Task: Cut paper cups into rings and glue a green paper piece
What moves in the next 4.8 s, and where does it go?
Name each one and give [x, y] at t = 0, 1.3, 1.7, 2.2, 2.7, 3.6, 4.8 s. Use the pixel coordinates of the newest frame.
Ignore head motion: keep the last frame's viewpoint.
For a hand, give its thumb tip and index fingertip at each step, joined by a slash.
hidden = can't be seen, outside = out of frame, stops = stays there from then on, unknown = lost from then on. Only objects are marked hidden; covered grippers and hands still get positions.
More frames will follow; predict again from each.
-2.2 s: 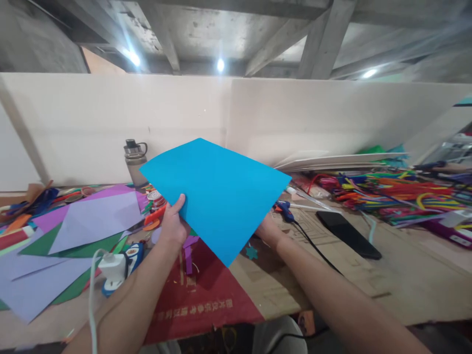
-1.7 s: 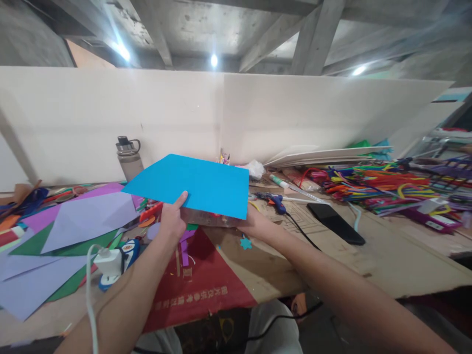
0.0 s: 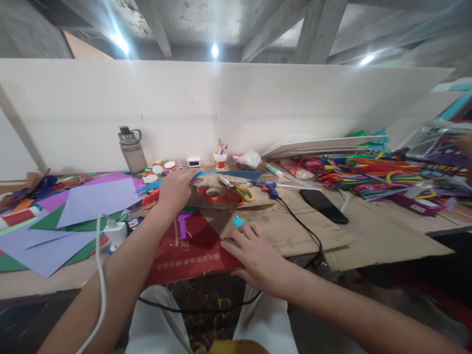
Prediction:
blue paper sheet: [225, 175] [238, 189] [250, 184] [253, 181] [255, 184] [237, 191] [239, 193]
green paper sheet: hidden hidden hidden [214, 221] [214, 221] [235, 221] [216, 239]
red and brown cardboard mat: [221, 241] [245, 194] [247, 192] [245, 189] [244, 191] [242, 198] [242, 202]
teal paper sheet: hidden [211, 219] [218, 213] [224, 200] [229, 205] stops
left hand: [197, 177]/[204, 171] [202, 191]/[208, 190] [208, 194]/[215, 194] [204, 191]/[211, 190] [207, 194]/[216, 192] [208, 200]/[213, 202] [207, 206]/[212, 206]
right hand: [233, 275]/[221, 248] [221, 238]/[210, 235] [225, 232]/[223, 208] [234, 203]/[228, 196] [227, 241]/[222, 215] [245, 255]/[245, 249] [263, 261]/[250, 256]

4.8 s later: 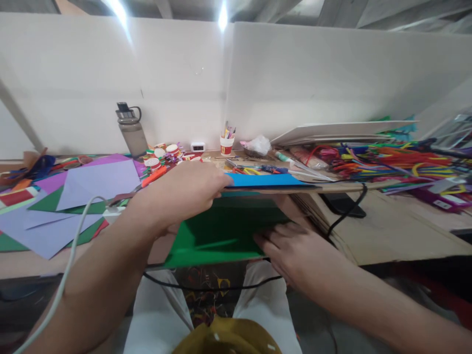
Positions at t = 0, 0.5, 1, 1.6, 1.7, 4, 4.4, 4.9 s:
blue paper sheet: [249, 180] [244, 207] [240, 230] [239, 214] [240, 213] outside outside outside
green paper sheet: [225, 231] [305, 175] [253, 142] [234, 116] [235, 120] [243, 185] [230, 171] [223, 164]
red and brown cardboard mat: [251, 190] [234, 215] [218, 238] stops
right hand: [272, 253]/[257, 246] [365, 170]/[337, 169] [284, 155]/[277, 149] [255, 141]/[250, 141] [256, 141]/[252, 141] [309, 42]/[309, 53] [252, 30]/[257, 19] [250, 50]/[251, 54]

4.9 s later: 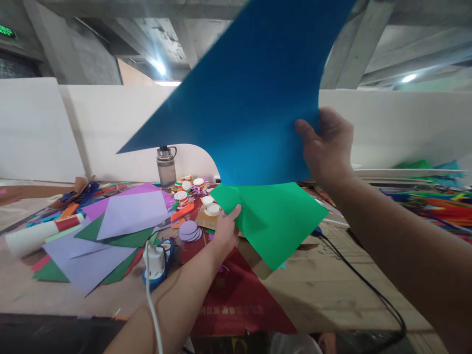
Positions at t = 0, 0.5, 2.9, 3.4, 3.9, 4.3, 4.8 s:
blue paper sheet: [251, 98] [270, 172] [108, 186] [101, 236] [115, 233] stops
green paper sheet: [271, 216] [220, 195] hidden hidden [241, 181] [254, 189] [244, 180]
left hand: [242, 204]/[235, 196] [226, 191]/[228, 189] unknown
right hand: [297, 122]/[298, 124] [309, 167]/[305, 166] [140, 156]/[149, 154] [132, 197]/[146, 184] [272, 185]/[278, 175] [284, 191]/[283, 186] [296, 186]/[280, 194]

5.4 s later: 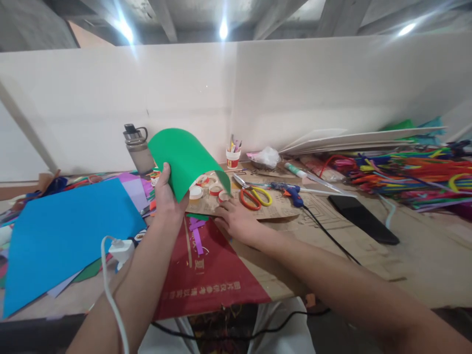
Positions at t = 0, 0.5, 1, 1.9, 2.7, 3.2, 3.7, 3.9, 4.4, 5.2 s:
green paper sheet: [184, 157] [196, 141] [190, 154] [194, 159] [192, 162] [198, 168] [198, 167] [199, 161] [247, 192] [257, 245]
purple and green paper scraps: [197, 232] [194, 233] [192, 237] [193, 239] [189, 245] [178, 268] stops
left hand: [168, 161]/[175, 156] [161, 161]/[170, 154] [164, 165]/[166, 163] [170, 166]/[173, 161] [170, 168]/[176, 165] [177, 169]/[176, 165] [178, 169]/[179, 165] [176, 169]/[184, 165] [205, 178]/[210, 174] [219, 207]/[207, 213]
right hand: [215, 220]/[215, 217] [198, 244]/[198, 231] [184, 246]/[189, 228] [214, 213]/[212, 213] [188, 245]/[183, 233] [182, 277]/[172, 250] [204, 226]/[196, 227] [203, 227]/[195, 229] [206, 223]/[197, 213] [246, 180]/[243, 183]

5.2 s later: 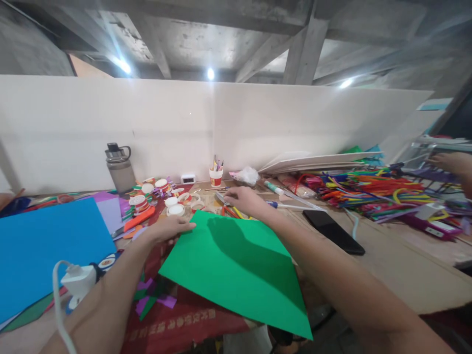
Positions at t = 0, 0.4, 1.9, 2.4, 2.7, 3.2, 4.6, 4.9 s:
green paper sheet: [237, 265] [236, 273] [219, 276] [230, 277] [231, 271] [227, 251] stops
red and yellow scissors: [232, 207] hidden [211, 191] [216, 194] stops
red paper cup ring: [208, 215] [208, 215] [208, 215] [208, 215] [214, 202] [212, 218] [207, 219] [219, 207]
left hand: [199, 225]/[187, 233] [202, 235]/[187, 247] [195, 245]/[181, 249] [197, 240]/[185, 249] [197, 237]/[182, 240] [193, 234]/[180, 239] [192, 213]/[190, 208] [175, 218]/[177, 218]

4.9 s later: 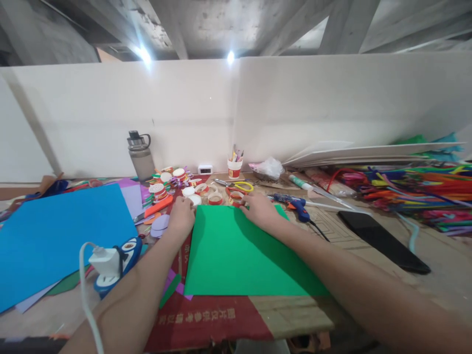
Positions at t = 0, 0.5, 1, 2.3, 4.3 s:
white paper cup rim ring: [206, 192] [206, 192] [216, 203] [218, 218] [211, 219]
left hand: [192, 208]/[193, 207] [190, 203]/[193, 205] [216, 213]/[217, 215] [211, 203]/[207, 209] [200, 191]/[202, 192]
right hand: [241, 205]/[242, 206] [237, 203]/[238, 205] [238, 202]/[230, 198] [219, 232]/[218, 199] unknown

